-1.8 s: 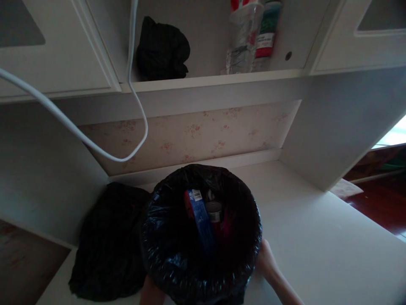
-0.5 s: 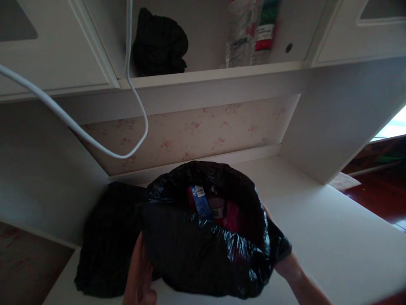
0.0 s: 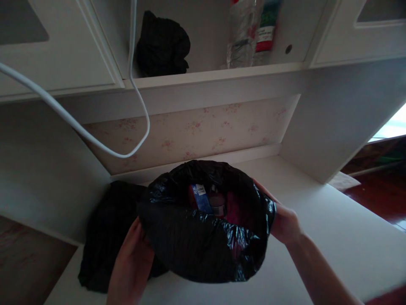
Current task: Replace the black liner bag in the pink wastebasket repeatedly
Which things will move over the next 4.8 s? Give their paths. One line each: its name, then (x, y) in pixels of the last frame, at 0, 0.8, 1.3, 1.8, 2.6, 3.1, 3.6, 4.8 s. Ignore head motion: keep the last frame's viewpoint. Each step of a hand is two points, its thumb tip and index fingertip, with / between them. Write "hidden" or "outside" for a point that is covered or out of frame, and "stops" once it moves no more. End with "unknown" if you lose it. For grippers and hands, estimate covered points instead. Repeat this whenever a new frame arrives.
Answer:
black liner bag with trash: (206, 222) (207, 230) (207, 228) (198, 222) (203, 201) (204, 187) (204, 189) hidden
pink plastic wastebasket: hidden hidden hidden (203, 236) (203, 236) (203, 236) (203, 236) (200, 227)
left hand: (143, 227)/(145, 217) (159, 262)/(152, 246) (159, 266)/(167, 273) (149, 278)/(150, 272) (148, 211)/(153, 205) (140, 171)/(132, 172) (144, 175)/(129, 174) (190, 249)/(185, 244)
right hand: (263, 204)/(249, 182) (266, 227)/(260, 204) (262, 202)/(253, 185) (273, 210)/(264, 205) (246, 177)/(234, 168) (242, 141)/(240, 140) (231, 200)/(217, 142) unknown

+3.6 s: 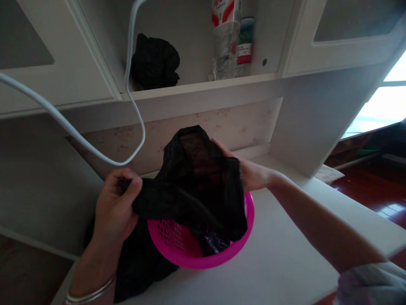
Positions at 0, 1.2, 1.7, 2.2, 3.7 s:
pink plastic wastebasket: (200, 233) (198, 223) (193, 202) (185, 177) (185, 177)
left hand: (145, 178)/(130, 178) (190, 245)/(185, 241) (186, 219)/(181, 213) (189, 227)/(183, 212) unknown

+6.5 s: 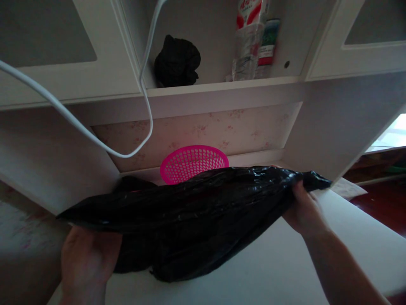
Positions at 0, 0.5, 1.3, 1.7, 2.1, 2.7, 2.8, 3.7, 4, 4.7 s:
black liner bag with trash: (193, 222) (207, 222) (224, 259) (222, 239) (221, 223) (232, 241) (234, 241) (221, 240) (224, 242) (219, 237)
left hand: (84, 205)/(103, 195) (91, 225)/(118, 190) (226, 217)/(228, 202) (214, 199)/(211, 208) (228, 245)/(215, 250) (212, 240)/(229, 229) (209, 233)/(226, 221) (208, 220)/(212, 226) (207, 219)/(211, 227) (181, 216)/(185, 220)
right hand: (294, 178)/(275, 169) (305, 157)/(302, 154) (220, 213)/(211, 180) (222, 228)/(221, 209) (233, 220)/(227, 222) (226, 209)/(227, 212) (228, 215)/(231, 212) (221, 231)/(226, 234) (229, 247)/(238, 249) (260, 208)/(259, 219)

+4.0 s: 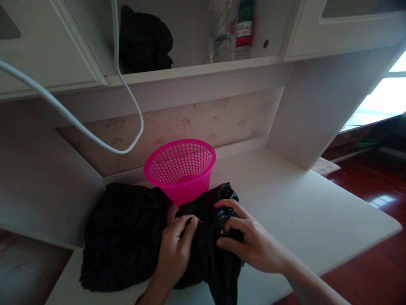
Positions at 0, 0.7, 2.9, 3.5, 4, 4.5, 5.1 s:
black liner bag with trash: (209, 241) hidden hidden (280, 183) stops
empty black liner bag: (124, 237) (124, 237) (125, 236) (137, 257) (162, 245) (170, 256) (211, 275)
left hand: (195, 217)/(200, 223) (166, 219)/(171, 222) (167, 236)/(160, 225) (162, 282)/(174, 264) (143, 303)/(158, 298) unknown
right hand: (218, 242)/(227, 243) (245, 199)/(245, 210) unknown

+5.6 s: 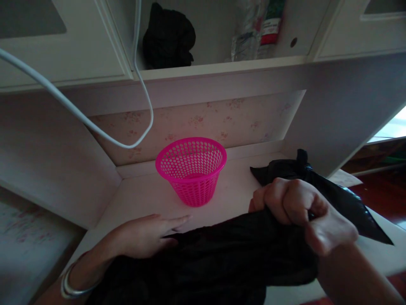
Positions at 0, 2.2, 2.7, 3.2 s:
empty black liner bag: (213, 263) (239, 242) (204, 247) (203, 253)
left hand: (176, 240)/(193, 225) (161, 199)/(165, 195) (120, 206)/(129, 199) (140, 237)/(149, 231)

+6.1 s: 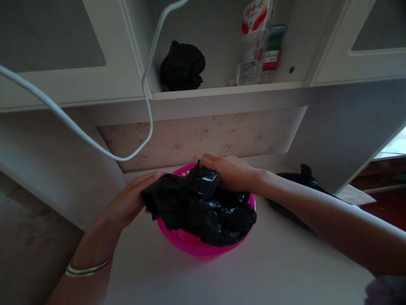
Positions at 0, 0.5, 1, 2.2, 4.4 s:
empty black liner bag: (202, 208) (204, 219) (199, 209) (214, 224) (217, 224)
left hand: (163, 172)/(172, 179) (189, 229)/(197, 201) (168, 217)/(186, 206) (147, 276)/(147, 278) (205, 265)/(206, 273)
right hand: (208, 176)/(202, 173) (204, 199)/(201, 195) (226, 164)/(206, 164) (277, 231)/(285, 244) outside/(238, 276)

